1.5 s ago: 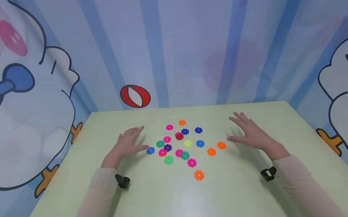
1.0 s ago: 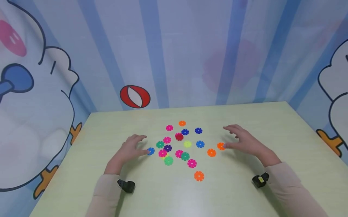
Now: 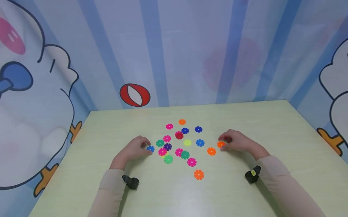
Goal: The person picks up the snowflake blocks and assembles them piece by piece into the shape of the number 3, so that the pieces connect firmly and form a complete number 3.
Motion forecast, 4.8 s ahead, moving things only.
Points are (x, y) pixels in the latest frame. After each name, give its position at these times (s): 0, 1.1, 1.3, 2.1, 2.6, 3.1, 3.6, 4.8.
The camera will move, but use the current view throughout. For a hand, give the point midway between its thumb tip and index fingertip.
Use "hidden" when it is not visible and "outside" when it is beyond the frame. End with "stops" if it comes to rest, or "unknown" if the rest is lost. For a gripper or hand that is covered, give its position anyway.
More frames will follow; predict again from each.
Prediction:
light blue snowflake block: (151, 149) (152, 147) (152, 146) (154, 143) (164, 137) (173, 137) (180, 141) (184, 144)
orange snowflake block: (221, 144) (223, 141) (222, 140) (222, 140) (213, 133) (203, 136) (197, 138) (194, 140)
left hand: (153, 146) (154, 144) (155, 143) (156, 138) (166, 133) (174, 132) (180, 136) (183, 139)
right hand: (216, 142) (218, 139) (217, 138) (218, 135) (211, 130) (201, 133) (195, 136) (193, 139)

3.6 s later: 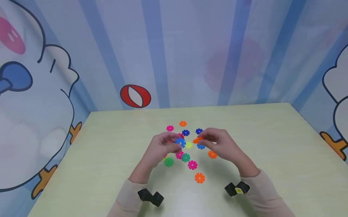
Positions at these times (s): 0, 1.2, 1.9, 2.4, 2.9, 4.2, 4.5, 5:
light blue snowflake block: (181, 143) (185, 146) (186, 149) (186, 151) (185, 150) (186, 159) (185, 159) (184, 157)
orange snowflake block: (198, 140) (195, 143) (193, 146) (193, 148) (191, 148) (193, 151) (192, 152) (189, 149)
left hand: (181, 138) (184, 142) (185, 143) (186, 144) (185, 143) (191, 148) (190, 148) (188, 147)
right hand: (196, 139) (194, 141) (192, 144) (191, 145) (190, 145) (189, 151) (193, 147) (206, 147)

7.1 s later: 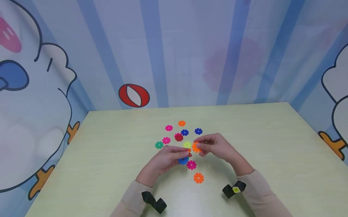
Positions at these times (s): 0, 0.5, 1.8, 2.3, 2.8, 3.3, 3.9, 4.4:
light blue snowflake block: (183, 160) (182, 161) (184, 163) (186, 168) (185, 172) (183, 171) (171, 172) (172, 171)
orange snowflake block: (189, 151) hidden hidden (189, 163) (189, 166) (186, 164) (174, 164) (175, 165)
orange snowflake block: (197, 147) (195, 151) (194, 154) (194, 157) (193, 159) (189, 158) (176, 157) (176, 158)
left hand: (188, 148) (189, 150) (190, 153) (191, 154) (190, 153) (187, 154) (174, 154) (175, 154)
right hand: (194, 142) (192, 144) (190, 147) (190, 150) (188, 153) (189, 150) (193, 169) (194, 172)

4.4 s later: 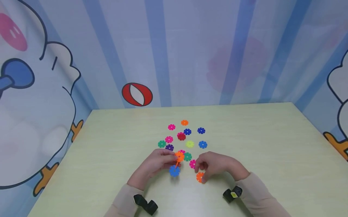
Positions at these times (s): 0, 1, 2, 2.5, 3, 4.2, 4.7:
light blue snowflake block: (175, 171) (176, 172) (178, 173) (180, 173) (181, 173) (181, 172) (186, 179)
orange snowflake block: (177, 164) (178, 165) (181, 166) (182, 166) (183, 166) (183, 165) (186, 171)
orange snowflake block: (179, 157) (181, 158) (183, 159) (185, 159) (186, 159) (186, 158) (187, 164)
orange snowflake block: (201, 177) (204, 176) (196, 156) (194, 154) (192, 154) (191, 154) (190, 158)
left hand: (177, 153) (179, 155) (182, 154) (183, 155) (184, 155) (184, 152) (186, 154)
right hand: (196, 171) (199, 169) (194, 151) (192, 151) (191, 152) stops

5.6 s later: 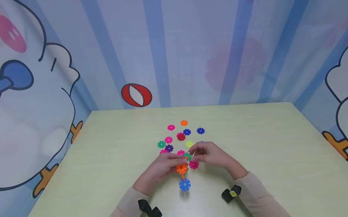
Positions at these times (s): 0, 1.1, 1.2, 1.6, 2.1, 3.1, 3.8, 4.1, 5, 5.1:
light blue snowflake block: (184, 184) (185, 183) (185, 184) (185, 183) (185, 184) (184, 184) (182, 184) (180, 184) (177, 184) (178, 184)
pink snowflake block: (194, 165) (194, 164) (194, 164) (195, 163) (195, 163) (194, 155) (191, 155) (190, 156) stops
right hand: (189, 153) (190, 160) (190, 160) (191, 160) (191, 160) (191, 150) (188, 149) (188, 150) (186, 152) (186, 152)

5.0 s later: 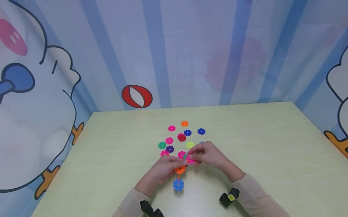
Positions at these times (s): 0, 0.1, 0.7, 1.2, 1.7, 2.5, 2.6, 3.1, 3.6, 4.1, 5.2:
light blue snowflake block: (178, 185) (178, 185) (182, 188) (185, 195) (182, 188) (181, 185) (181, 185) stops
orange snowflake block: (179, 177) (179, 177) (182, 179) (183, 186) (179, 180) stops
orange snowflake block: (180, 169) (180, 169) (182, 171) (181, 177) (175, 172) stops
orange snowflake block: hidden hidden hidden (185, 169) (179, 163) stops
pink snowflake block: (191, 159) (191, 159) (191, 159) (189, 165) (182, 157) stops
teal green snowflake block: (185, 157) (185, 157) (185, 157) (185, 157) (185, 157) (188, 157) (188, 157) (189, 157) (188, 151) stops
left hand: (186, 159) (186, 159) (187, 159) (187, 159) (179, 152) stops
right hand: (187, 153) (187, 153) (187, 153) (184, 156) (186, 149) (184, 155) (185, 155) (187, 152) (186, 147) (185, 146) (184, 150)

